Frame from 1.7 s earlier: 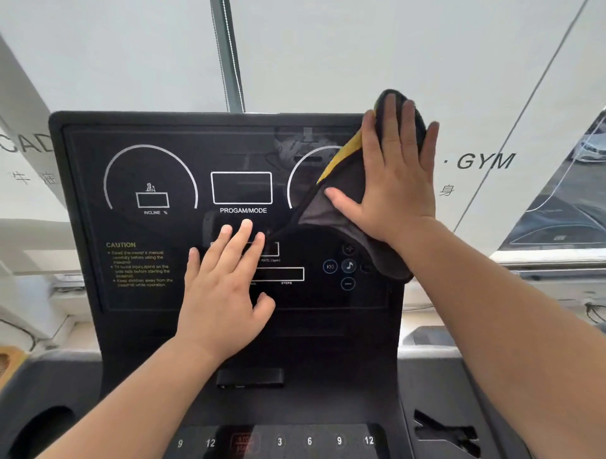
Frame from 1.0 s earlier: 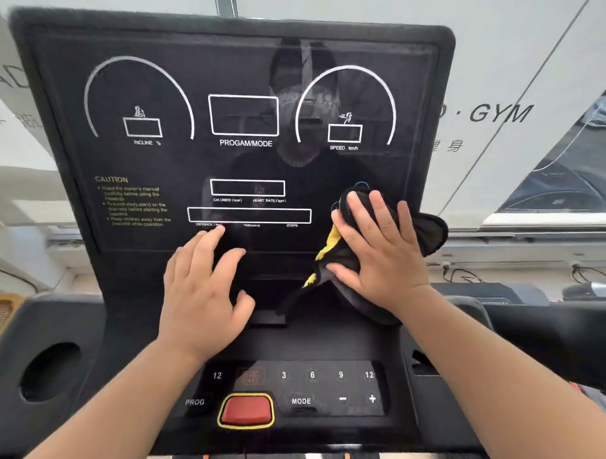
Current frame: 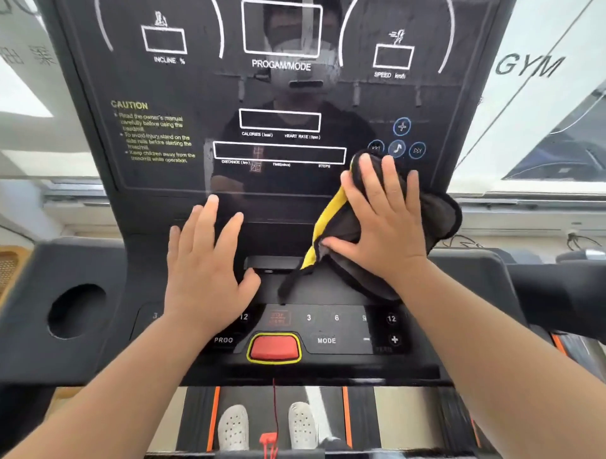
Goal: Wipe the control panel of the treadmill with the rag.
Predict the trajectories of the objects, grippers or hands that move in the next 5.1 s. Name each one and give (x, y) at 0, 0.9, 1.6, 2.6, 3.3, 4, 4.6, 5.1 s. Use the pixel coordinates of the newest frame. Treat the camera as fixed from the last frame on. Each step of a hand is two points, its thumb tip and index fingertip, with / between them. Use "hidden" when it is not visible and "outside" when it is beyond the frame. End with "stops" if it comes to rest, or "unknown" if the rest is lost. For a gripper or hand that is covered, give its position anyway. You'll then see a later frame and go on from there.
yellow and gray rag: (377, 227) (408, 233) (408, 197) (353, 90) (347, 217) (430, 133) (416, 48) (452, 46)
left hand: (247, 274)/(234, 220) (286, 255)/(278, 198) (293, 209)/(274, 162) (291, 171)/(279, 129) (350, 157)/(340, 185) (371, 123)/(348, 98) (263, 163)/(225, 92) (271, 178)/(243, 107)
right hand: (326, 234)/(349, 170) (362, 242)/(410, 168) (352, 213)/(377, 139) (333, 105)/(344, 49) (406, 184)/(402, 174) (403, 107)/(433, 57) (308, 80)/outside (376, 49)/outside

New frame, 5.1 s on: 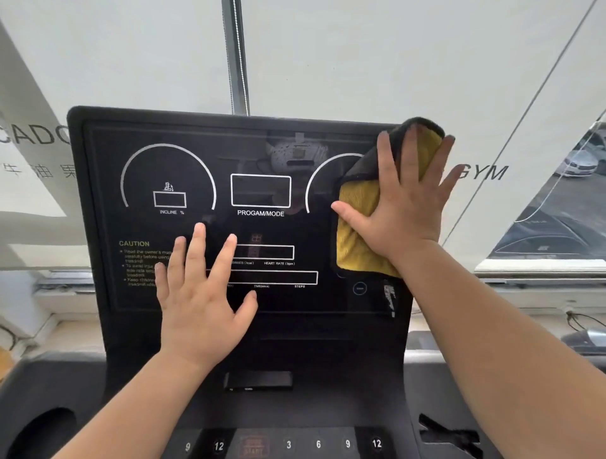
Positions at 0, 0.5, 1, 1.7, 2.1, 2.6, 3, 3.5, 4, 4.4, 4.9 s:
yellow and gray rag: (390, 199) (358, 272) (371, 182) (376, 278) (355, 186) (372, 206) (202, 179) (305, 211) (186, 186) (255, 196) (184, 183)
left hand: (251, 297)/(228, 241) (248, 297)/(226, 242) (245, 298)/(226, 244) (243, 303)/(226, 244) (214, 292)/(188, 236) (156, 287)/(112, 233) (123, 291)/(107, 244) (112, 286)/(110, 251) (72, 279)/(95, 262) (64, 289)/(81, 285) (66, 293)/(71, 293)
right hand: (333, 201)/(385, 136) (290, 292)/(312, 226) (302, 174)/(369, 111) (320, 274)/(374, 220) (274, 170)/(345, 114) (310, 178)/(377, 136) (131, 176)/(180, 111) (249, 163)/(326, 133) (120, 195)/(148, 126) (192, 153)/(271, 121) (122, 192)/(144, 124)

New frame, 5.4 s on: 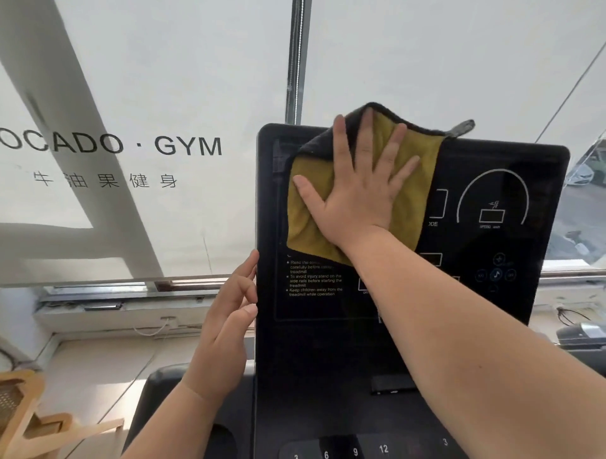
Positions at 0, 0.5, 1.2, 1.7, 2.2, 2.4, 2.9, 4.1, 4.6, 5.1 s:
yellow and gray rag: (362, 185) (354, 268) (328, 236) (329, 307) (407, 250) (351, 278) (382, 373) outside outside outside
left hand: (257, 310)/(261, 312) (254, 315)/(263, 318) (230, 351)/(239, 355) (255, 338)/(252, 301) (271, 338)/(257, 298) (257, 343)/(259, 302) (249, 390)/(246, 346) outside/(249, 435) outside/(284, 447) outside/(349, 432)
right hand: (301, 171)/(343, 117) (300, 283)/(303, 229) (270, 265)/(282, 195) (275, 335)/(281, 272) (349, 238)/(401, 194) (287, 291)/(321, 229) (339, 408)/(349, 332) outside/(260, 437) (434, 457)/(454, 407) outside

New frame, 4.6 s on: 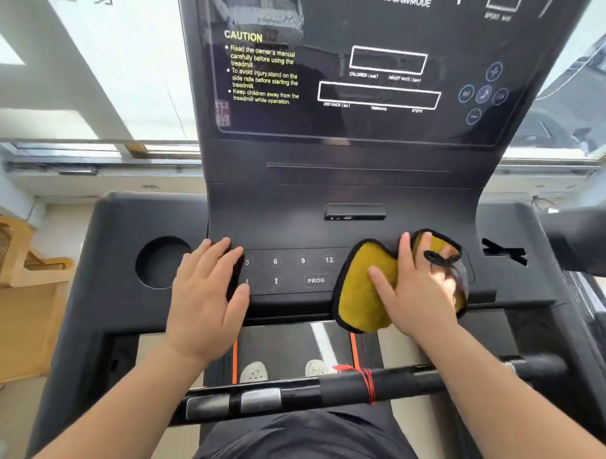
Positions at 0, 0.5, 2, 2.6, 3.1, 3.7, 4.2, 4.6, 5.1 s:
yellow and gray rag: (398, 282) (404, 294) (459, 267) (443, 259) (362, 247) (431, 253) (329, 239) (320, 265) (262, 275)
left hand: (241, 283)/(237, 254) (321, 279)/(300, 247) (337, 263)/(313, 237) (316, 261)/(287, 238) (287, 265)/(261, 243) (280, 257)/(256, 234) (229, 266)/(207, 240) (193, 269)/(184, 243) (148, 277)/(150, 248)
right hand: (373, 264)/(404, 234) (381, 317)/(376, 272) (429, 261)/(429, 217) (407, 244)/(428, 201) (310, 259)/(299, 213) (399, 233)/(422, 199) (262, 262)/(264, 208) (259, 290)/(255, 239) (185, 318)/(184, 262)

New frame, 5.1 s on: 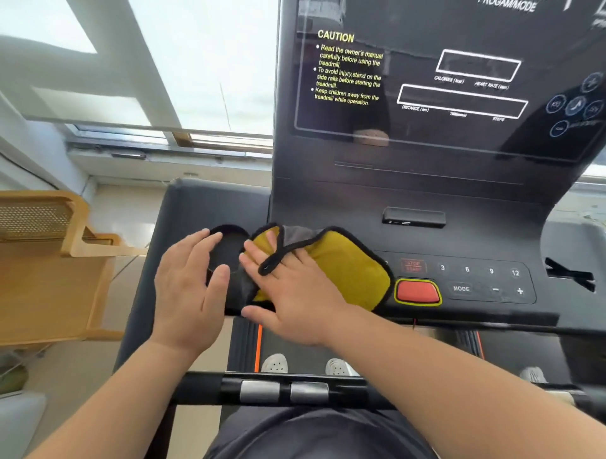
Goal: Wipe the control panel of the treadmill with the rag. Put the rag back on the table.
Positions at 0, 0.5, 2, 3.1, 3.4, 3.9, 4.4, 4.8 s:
yellow and gray rag: (317, 273) (340, 273) (363, 310) outside outside hidden hidden hidden
left hand: (218, 263)/(217, 236) (226, 285)/(211, 254) (327, 357)/(316, 300) outside unknown
right hand: (244, 306)/(244, 252) (277, 280)/(292, 229) (391, 234)/(381, 235) outside outside unknown

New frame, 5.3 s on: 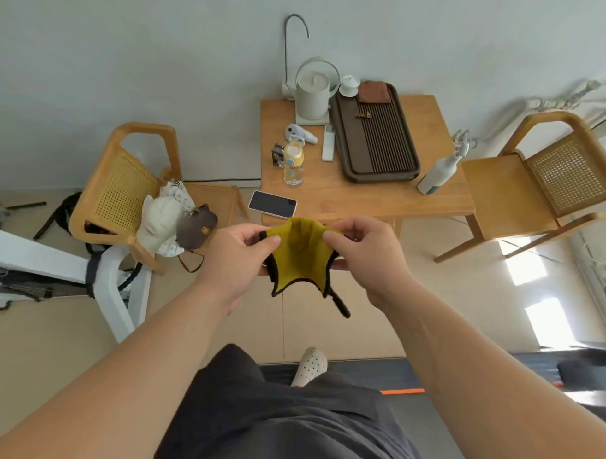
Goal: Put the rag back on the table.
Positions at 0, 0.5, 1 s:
yellow and gray rag: (301, 254) (320, 216) (323, 199)
left hand: (274, 236)/(280, 232) (321, 206)/(325, 203) (314, 183)/(316, 183)
right hand: (327, 234)/(327, 233) (338, 204)/(333, 196) (337, 192)/(338, 188)

